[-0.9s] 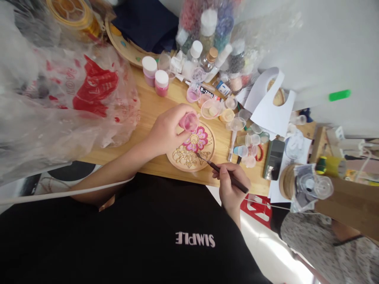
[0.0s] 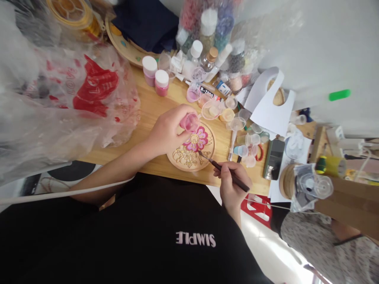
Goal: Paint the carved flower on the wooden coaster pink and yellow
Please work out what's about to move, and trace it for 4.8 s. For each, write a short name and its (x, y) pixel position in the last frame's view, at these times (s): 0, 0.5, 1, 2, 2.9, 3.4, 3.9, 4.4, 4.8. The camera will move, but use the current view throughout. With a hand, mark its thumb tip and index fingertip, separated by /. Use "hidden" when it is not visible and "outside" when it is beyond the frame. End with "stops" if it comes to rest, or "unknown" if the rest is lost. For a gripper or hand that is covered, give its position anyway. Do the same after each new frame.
small clear cup of pink paint: (189, 122) (190, 122) (190, 123) (190, 123) (189, 123) (174, 108) (154, 115) (156, 124) (165, 116)
palette knife with dark handle: (225, 172) (225, 173) (224, 173) (224, 172) (225, 170) (225, 162) (214, 161) (215, 159) (224, 151)
left hand: (189, 127)/(195, 116) (189, 127)/(195, 117) (189, 127)/(195, 117) (190, 128)/(196, 118) (188, 128)/(195, 119) (181, 114)/(178, 105) (168, 129)/(162, 112) (171, 138)/(165, 124) (177, 131)/(173, 117)
right hand: (223, 165)/(217, 169) (221, 166)/(216, 170) (221, 166)/(217, 170) (222, 167)/(217, 171) (226, 164)/(220, 168) (233, 157)/(227, 162) (224, 159)/(219, 163) (223, 157)/(219, 160) (233, 149)/(228, 153)

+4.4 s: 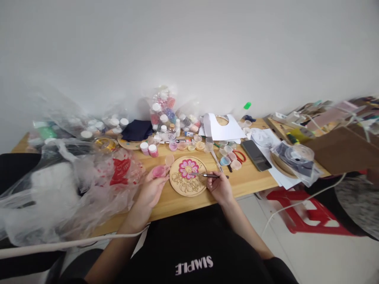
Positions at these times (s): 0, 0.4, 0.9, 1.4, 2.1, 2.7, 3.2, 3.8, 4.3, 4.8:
small clear cup of pink paint: (159, 172) (162, 165) (170, 162) (172, 161) (165, 162) (165, 162) (165, 162) (166, 160) (186, 138) (207, 132)
palette knife with dark handle: (208, 175) (212, 167) (218, 162) (190, 156) (179, 158) (179, 159) (181, 156) (184, 153) (222, 123) (259, 125)
left hand: (171, 176)/(163, 169) (173, 170)/(167, 163) (179, 165)/(174, 161) (177, 163)/(175, 159) (169, 154)/(171, 148) unknown
right hand: (212, 170)/(212, 174) (215, 162)/(215, 167) (221, 155)/(221, 162) (186, 154)/(185, 158) (174, 160)/(170, 161) (172, 161)/(169, 161) (176, 158)/(172, 159) (179, 154)/(177, 157) (213, 125)/(212, 124) (244, 123)/(246, 128)

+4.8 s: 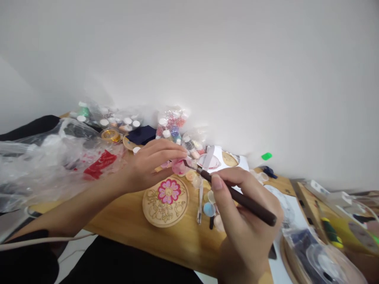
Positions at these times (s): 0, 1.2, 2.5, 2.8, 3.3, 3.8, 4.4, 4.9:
small clear cup of pink paint: (181, 166) (171, 164) (154, 161) (160, 181) (157, 181) stops
palette knife with dark handle: (228, 192) (222, 189) (194, 171) (194, 200) (193, 217) (190, 215) (189, 217) (189, 219)
left hand: (178, 166)/(188, 160) (171, 165)/(184, 158) (155, 167)/(159, 154) (160, 187)/(162, 178) (157, 185)/(158, 176) stops
right hand: (212, 179)/(209, 185) (218, 176)/(213, 192) (198, 162)/(197, 172) (206, 192)/(207, 203) (194, 210)/(193, 218) (189, 207)/(189, 215) (187, 210)/(187, 216) (186, 213)/(186, 218)

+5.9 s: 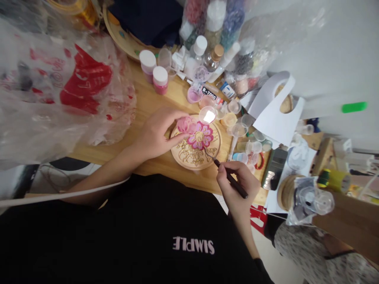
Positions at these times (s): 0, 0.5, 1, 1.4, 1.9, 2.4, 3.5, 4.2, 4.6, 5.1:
palette knife with dark handle: (226, 174) (225, 173) (227, 175) (232, 173) (229, 172) (228, 173) (228, 170) (230, 172) (234, 171) (233, 169)
right hand: (220, 167)/(220, 170) (219, 169)/(218, 170) (220, 169)/(219, 170) (225, 168)/(225, 169) (223, 166)/(223, 170) (222, 167)/(223, 171) (224, 163)/(223, 168) (225, 166)/(226, 168) stops

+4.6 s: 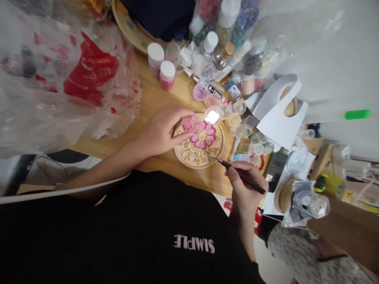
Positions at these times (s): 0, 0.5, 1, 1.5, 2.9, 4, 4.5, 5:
right hand: (228, 167)/(229, 167) (228, 166)/(229, 167) (227, 167)/(227, 166) (225, 167)/(227, 166) (236, 159)/(233, 164) stops

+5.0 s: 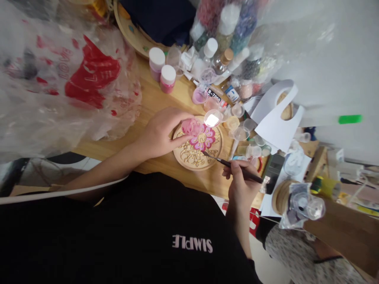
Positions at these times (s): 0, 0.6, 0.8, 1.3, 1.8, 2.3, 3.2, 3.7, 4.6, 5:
small clear cup of pink paint: (189, 128) (190, 127) (190, 127) (190, 127) (190, 127) (190, 127) (185, 119) (191, 116) stops
palette knife with dark handle: (233, 166) (234, 166) (233, 166) (234, 167) (233, 166) (233, 166) (243, 164) (238, 170) (235, 164) (235, 164)
left hand: (191, 134)/(195, 122) (191, 134)/(195, 122) (191, 134)/(195, 122) (191, 134)/(195, 122) (191, 135)/(195, 122) (191, 134)/(195, 122) (186, 130)/(188, 114) (191, 124)/(195, 111) (188, 121)/(193, 106) (188, 121)/(193, 107)
right hand: (233, 160)/(230, 165) (233, 160)/(231, 165) (232, 160)/(231, 165) (233, 161)/(230, 165) (232, 159)/(230, 165) (230, 159)/(230, 163) (252, 159)/(241, 163) (238, 164)/(232, 165) (227, 156)/(226, 160) (227, 156)/(226, 161)

